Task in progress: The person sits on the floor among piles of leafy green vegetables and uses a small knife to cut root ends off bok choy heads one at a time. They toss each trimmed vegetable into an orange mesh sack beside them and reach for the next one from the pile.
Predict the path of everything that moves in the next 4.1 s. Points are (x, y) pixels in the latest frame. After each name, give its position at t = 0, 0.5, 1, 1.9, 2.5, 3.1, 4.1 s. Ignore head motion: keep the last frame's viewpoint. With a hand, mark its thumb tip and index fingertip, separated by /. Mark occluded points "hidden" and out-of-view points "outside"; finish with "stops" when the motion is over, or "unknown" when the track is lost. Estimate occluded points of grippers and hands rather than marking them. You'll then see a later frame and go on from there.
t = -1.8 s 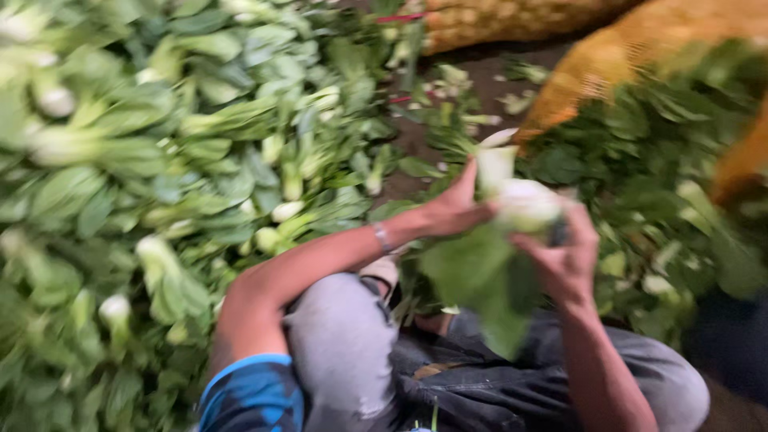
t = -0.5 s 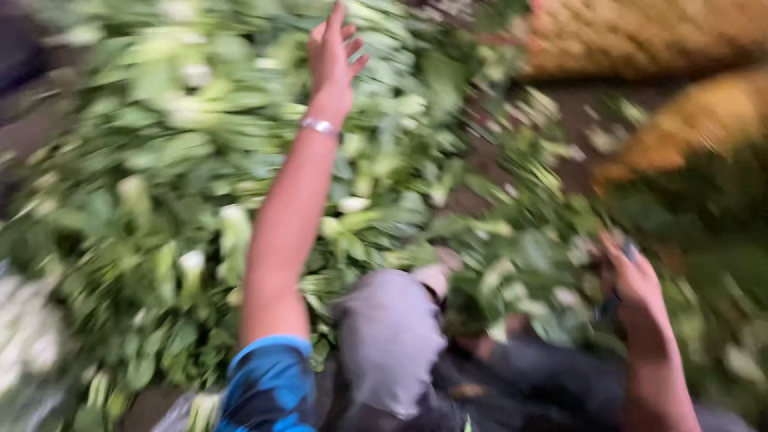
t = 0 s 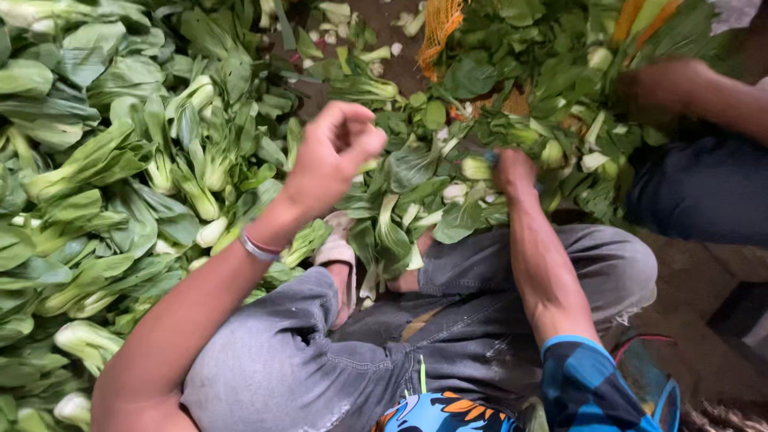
small knife with blue handle: (504, 166) (482, 149) (496, 112) (438, 166) (445, 172) (480, 136) (462, 143)
bok choy head: (478, 168) (473, 154) (467, 138) (396, 147) (405, 166) (414, 187) (404, 177)
left hand: (378, 137)/(371, 121) (390, 166)/(386, 145) (402, 171)/(388, 142) (412, 176)/(391, 122) (418, 196)/(408, 146) (427, 220)/(422, 163) (421, 213)/(422, 145)
right hand: (492, 166)/(491, 155) (474, 165)/(473, 146) (467, 129)/(482, 102) (431, 175)/(445, 163) (432, 188)/(456, 167) (472, 145)/(488, 139) (461, 145)/(453, 152)

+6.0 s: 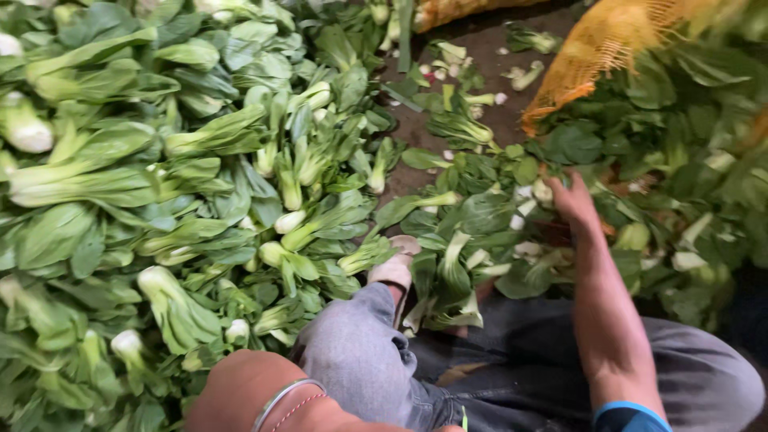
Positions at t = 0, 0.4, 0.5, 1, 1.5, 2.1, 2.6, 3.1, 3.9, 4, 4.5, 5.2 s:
small knife with blue handle: hidden (604, 182) (600, 189) (567, 197) (547, 239) (548, 246) (545, 244) (553, 232) (564, 206) (575, 208) (613, 176) (567, 196)
slender bok choy head: (542, 192) (548, 157) (548, 168) (503, 203) (501, 206) (507, 225) (506, 242) (503, 226) (526, 224) (543, 223) (460, 177) hidden
right hand: (543, 173)/(568, 159) (621, 140)/(562, 151) (630, 149)/(555, 167) (578, 206)/(565, 190) (535, 251)/(559, 232) (533, 259)/(559, 240) (544, 252)/(562, 236) (512, 253)/(542, 217) (516, 233)/(551, 213) (527, 229)/(569, 215) (585, 173)/(587, 168) (548, 198)/(552, 193)

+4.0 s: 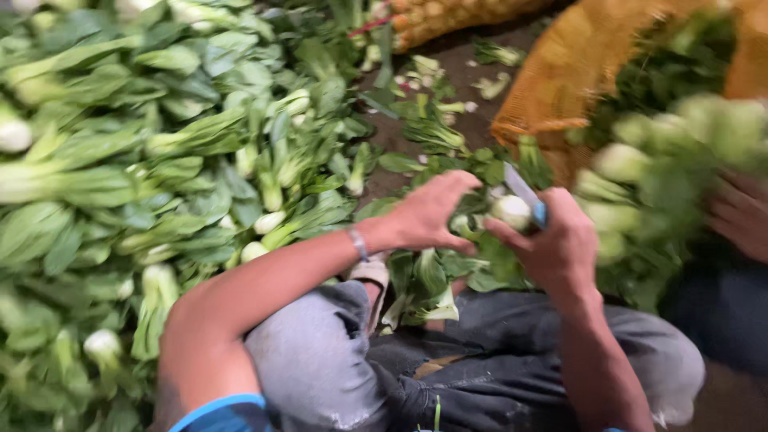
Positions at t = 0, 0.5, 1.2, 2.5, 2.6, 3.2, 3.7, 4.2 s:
small knife with blue handle: (534, 204) (569, 176) (535, 199) (606, 250) (607, 243) (529, 193) (514, 198) (543, 176)
slender bok choy head: (506, 218) (433, 180) hidden hidden hidden hidden hidden hidden
large bok choy head: hidden hidden hidden (584, 213) (585, 207) (487, 194) (462, 201) (425, 222)
left hand: (477, 254)/(481, 191) (438, 194)/(435, 191) (95, 174)/(98, 172) (452, 239)/(452, 215) (452, 238)/(450, 215) (496, 236)/(477, 154) (475, 237)/(457, 177) (436, 199)/(445, 180)
right hand: (493, 225)/(530, 210) (544, 173)/(547, 169) (518, 201)/(522, 196) (580, 273)/(568, 225) (577, 259)/(577, 219) (482, 230)/(507, 169) (473, 224)/(490, 192) (528, 187)/(540, 173)

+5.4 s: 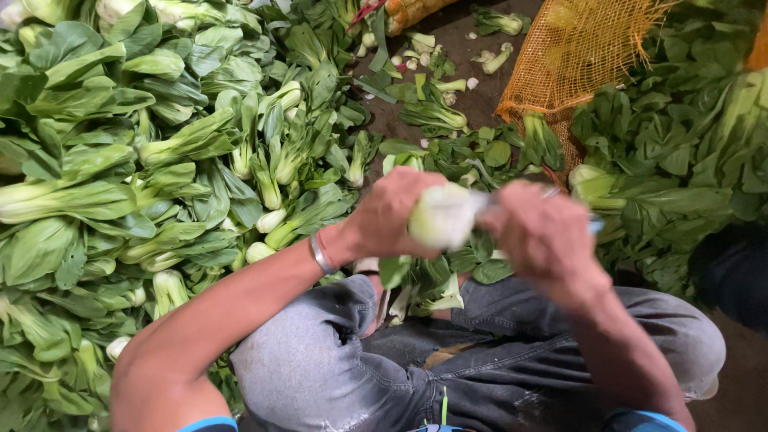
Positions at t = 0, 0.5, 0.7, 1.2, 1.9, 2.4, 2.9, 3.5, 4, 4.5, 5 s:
small knife with blue handle: (498, 203) (485, 231) (484, 233) (544, 172) (583, 165) (565, 188) (554, 203) (599, 146) (541, 189) (535, 198) (532, 200)
large bok choy head: (439, 218) (449, 205) (449, 206) (453, 219) (353, 189) hidden hidden hidden hidden hidden hidden
small bok choy head: (600, 187) (600, 187) (600, 187) hidden hidden hidden (594, 180) (544, 159) (485, 188) (481, 196) (457, 189)
left hand: (444, 252)/(448, 186) (448, 236)/(446, 167) (450, 240)/(448, 170) (457, 253)/(464, 168) (348, 181)/(359, 174) (100, 101)/(99, 81) (430, 229)/(439, 190) (470, 207)/(469, 152) (495, 214)/(489, 164) (488, 258)/(481, 152) (475, 208)/(471, 173)
right hand: (492, 208)/(512, 205) (480, 238)/(501, 227) (470, 239)/(497, 228) (542, 171)/(548, 177) (596, 129)/(561, 152) (605, 142)/(596, 164) (559, 205)/(556, 196) (548, 164)/(578, 136) (496, 204)/(520, 188) (483, 215)/(508, 181) (510, 208)/(529, 190)

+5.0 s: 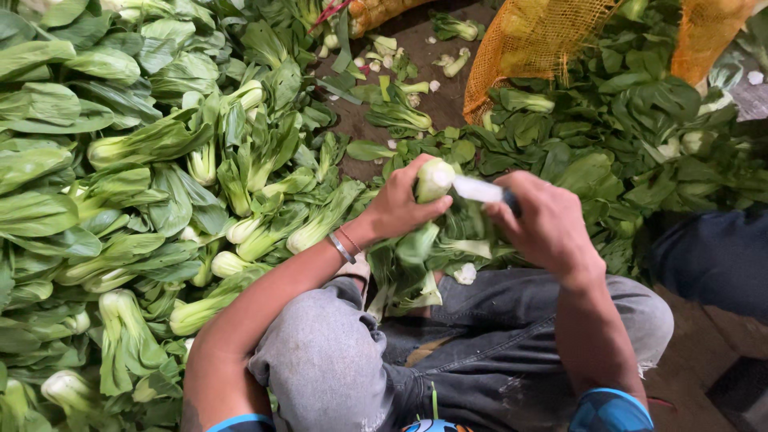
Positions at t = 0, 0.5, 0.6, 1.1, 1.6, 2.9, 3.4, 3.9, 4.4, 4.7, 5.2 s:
small knife with blue handle: (504, 196) (472, 218) (470, 222) (516, 179) (478, 198) (547, 166) (552, 193) (477, 263) (491, 210) stops
small bok choy head: (432, 187) (440, 204) (440, 206) (438, 220) (445, 205) hidden hidden hidden hidden hidden hidden
large pale bok choy head: hidden hidden hidden hidden hidden hidden (548, 202) (407, 169) (446, 186) (445, 191) (442, 198)
left hand: (450, 206)/(444, 171) (456, 233)/(447, 203) (456, 236)/(446, 206) (447, 240)/(448, 222) (456, 238)/(447, 187) (46, 124)/(73, 71) (426, 185)/(423, 164) (388, 135)/(412, 133) (448, 222)/(444, 151) (451, 232)/(448, 161) (447, 237)/(446, 166)
right hand: (484, 204)/(501, 186) (455, 230)/(479, 213) (452, 233)/(479, 215) (501, 185)/(520, 187) (444, 226)/(458, 196) (530, 175)/(551, 166) (541, 212)/(559, 205) (472, 280)/(461, 265) (490, 222)/(503, 203) (486, 225)/(499, 205) (480, 223)/(497, 203)

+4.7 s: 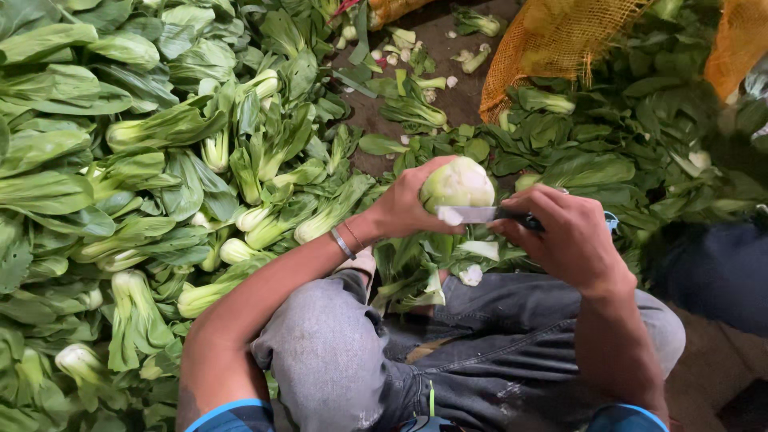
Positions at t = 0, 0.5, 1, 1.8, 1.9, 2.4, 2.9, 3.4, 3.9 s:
small knife with blue handle: (498, 215) (498, 213) (544, 162) (512, 196) (513, 197) (511, 188) (517, 193) (500, 204) (550, 174)
large pale bok choy head: (456, 190) (452, 197) (454, 205) (449, 221) (448, 216) (459, 206) (449, 186) (452, 204) (425, 228)
left hand: (459, 231)/(461, 159) (455, 236)/(458, 164) (455, 246)/(463, 175) (444, 225)/(457, 191) (443, 221)/(451, 182) (466, 230)/(447, 151) (450, 217)/(446, 139) (440, 230)/(464, 155) (430, 221)/(450, 190)
right hand: (496, 226)/(510, 207) (489, 224)/(508, 204) (540, 164)/(550, 155) (482, 220)/(469, 185) (480, 224)/(470, 182) (472, 181)/(482, 168) (476, 216)/(481, 177) (463, 233)/(490, 209) (515, 190)/(545, 164)

